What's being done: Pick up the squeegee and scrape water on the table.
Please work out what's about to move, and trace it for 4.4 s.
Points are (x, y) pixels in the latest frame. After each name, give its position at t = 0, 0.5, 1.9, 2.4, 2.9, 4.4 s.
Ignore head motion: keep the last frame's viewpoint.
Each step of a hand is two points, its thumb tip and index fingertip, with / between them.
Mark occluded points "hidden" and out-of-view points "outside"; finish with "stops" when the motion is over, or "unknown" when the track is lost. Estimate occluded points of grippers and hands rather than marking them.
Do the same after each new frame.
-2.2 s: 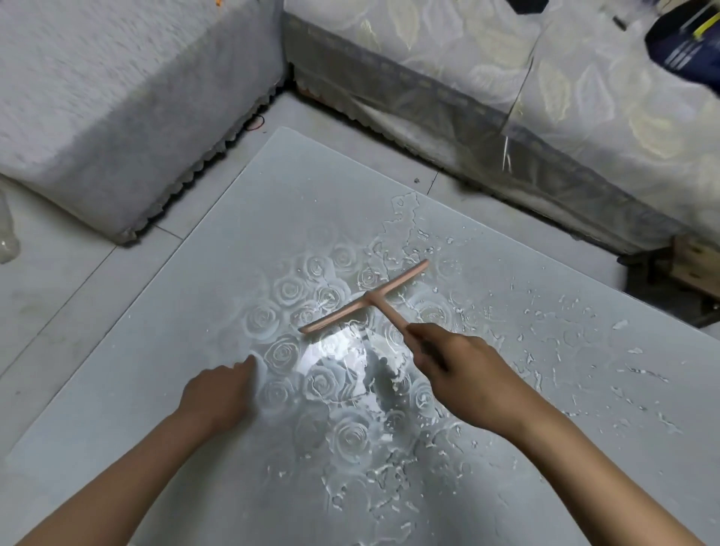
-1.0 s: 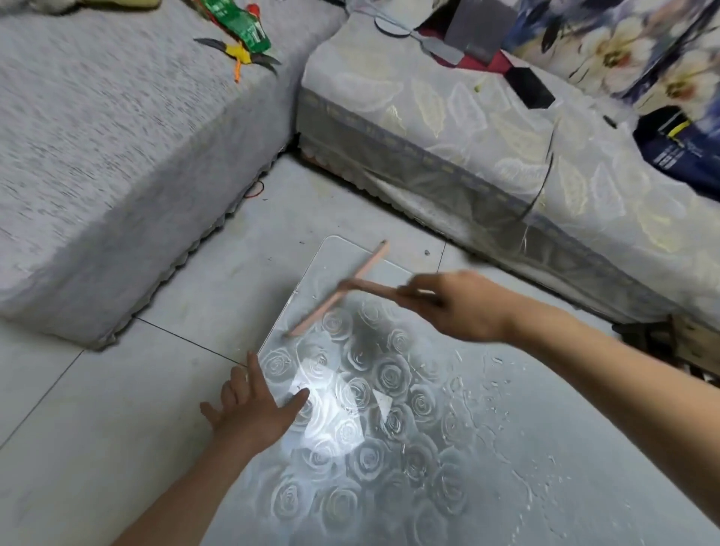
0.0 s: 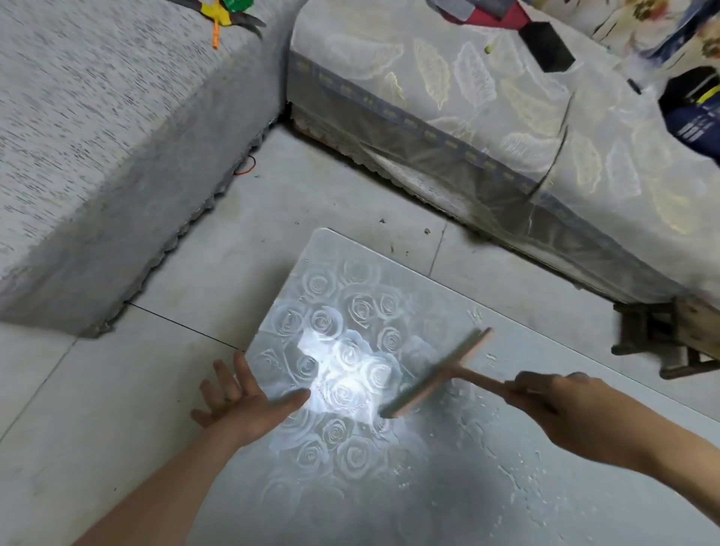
pink squeegee: (454, 371) (486, 396) (510, 480) (292, 404) (241, 390) outside
left hand: (311, 385)/(237, 353) (306, 377)/(237, 354) (280, 423)/(283, 384) (179, 437)/(191, 443) (180, 444)/(199, 453) outside
right hand: (506, 386)/(508, 393) (525, 432)/(518, 436) (562, 535)/(532, 478) (353, 429)/(340, 411) (296, 398)/(292, 385) outside

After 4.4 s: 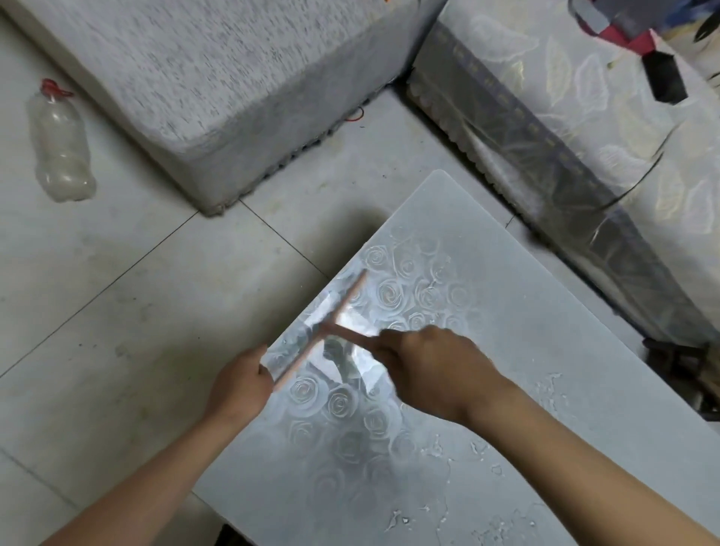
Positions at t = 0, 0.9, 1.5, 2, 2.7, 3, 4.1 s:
pink squeegee: (330, 329) (381, 321) (426, 304) (427, 300) (504, 347) (504, 378) (635, 524)
left hand: (250, 367)/(258, 352) (272, 347)/(279, 331) (335, 332)/(336, 293) (339, 335)/(336, 316) (377, 341)/(376, 315) (402, 356)/(411, 325) (459, 434)/(465, 392)
right hand: (381, 347)/(368, 340) (429, 342)/(426, 343) (471, 329)/(465, 326) (467, 317)/(452, 306) (544, 382)/(527, 361) (550, 420)/(545, 413) outside

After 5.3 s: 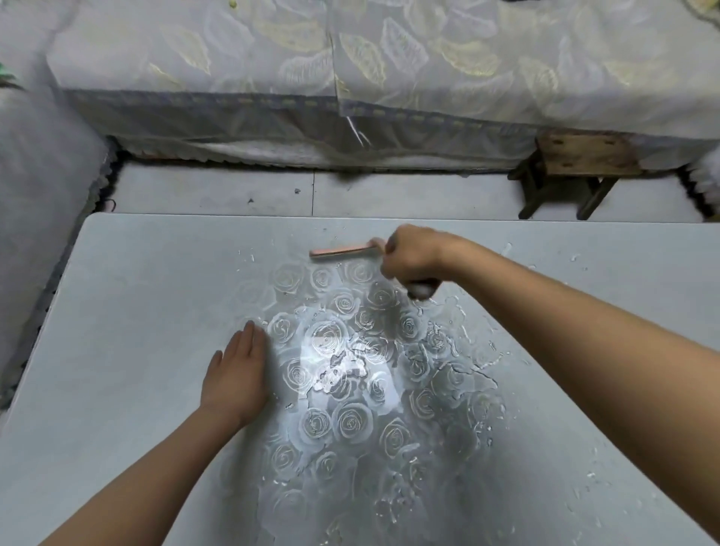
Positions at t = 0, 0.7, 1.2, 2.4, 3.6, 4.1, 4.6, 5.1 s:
pink squeegee: (376, 245) (372, 269) (253, 225) (28, 243) outside (131, 320) (179, 233) (251, 230)
left hand: (254, 368)/(257, 320) (263, 365)/(266, 330) (259, 364)/(270, 323) (78, 358)/(75, 322) outside/(23, 394) (54, 380)/(48, 349) (148, 339)/(145, 300) (194, 344)/(201, 309)
right hand: (392, 262)/(391, 270) (387, 293)/(383, 293) (265, 223)/(272, 225) (55, 244)/(79, 241) (13, 338)/(28, 346) (158, 313)/(162, 317) (178, 225)/(230, 234) (252, 227)/(302, 238)

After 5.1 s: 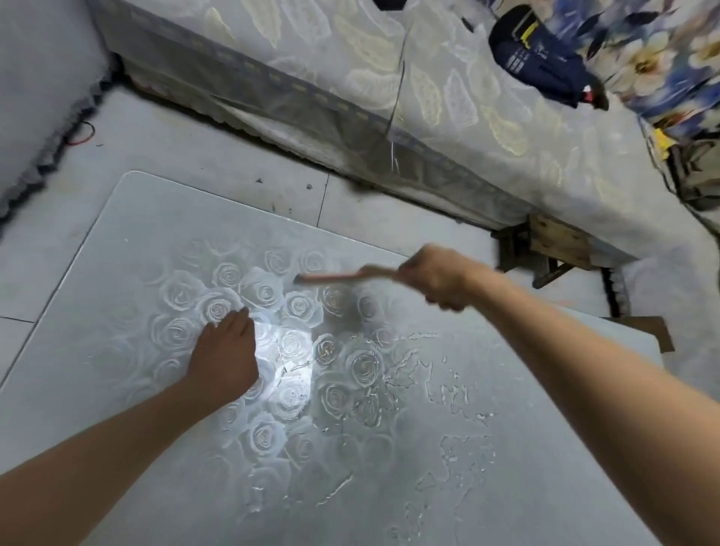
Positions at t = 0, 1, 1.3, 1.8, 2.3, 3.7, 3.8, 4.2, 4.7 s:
pink squeegee: (369, 272) (422, 350) (413, 422) (127, 478) outside outside outside outside outside
left hand: (243, 352)/(249, 314) (252, 356)/(250, 320) (235, 364)/(247, 318) (53, 496)/(67, 434) outside outside outside outside outside/(227, 535)
right hand: (375, 272)/(417, 294) (438, 383)/(428, 388) (439, 473)/(425, 446) (216, 512)/(207, 487) outside outside outside outside outside

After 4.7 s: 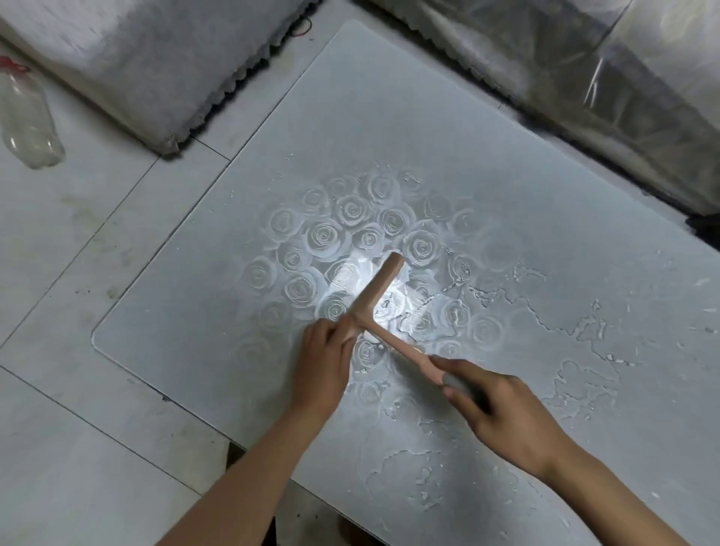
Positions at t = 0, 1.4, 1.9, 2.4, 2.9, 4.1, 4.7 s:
pink squeegee: (363, 319) (123, 304) (218, 348) (208, 308) (259, 330) outside outside
left hand: (349, 343)/(348, 319) (117, 314)/(120, 299) (222, 365)/(229, 344) (205, 323)/(206, 319) (258, 347)/(257, 345) (341, 500)/(325, 462) outside
right hand: (442, 387)/(426, 354) (160, 338)/(156, 327) (252, 413)/(214, 387) (232, 357)/(224, 340) (310, 381)/(298, 367) outside outside

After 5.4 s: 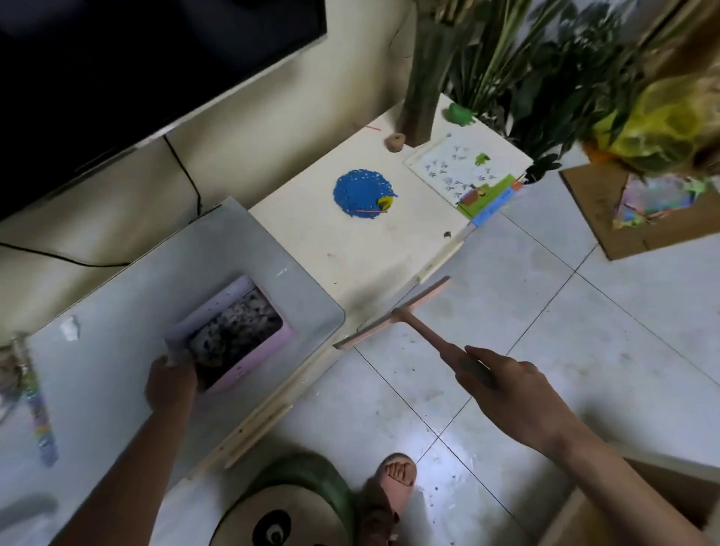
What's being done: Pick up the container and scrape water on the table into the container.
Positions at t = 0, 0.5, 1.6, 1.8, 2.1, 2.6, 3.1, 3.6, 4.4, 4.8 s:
pink squeegee: (403, 314) (397, 326) outside outside outside outside outside outside outside outside
pink rectangular tin container with debris: (228, 334) (237, 325) outside outside outside outside outside outside outside outside
left hand: (186, 354)/(167, 370) (209, 361)/(211, 353) outside outside outside outside outside outside outside outside
right hand: (463, 364)/(468, 362) (459, 377)/(465, 376) outside outside outside outside outside outside outside outside

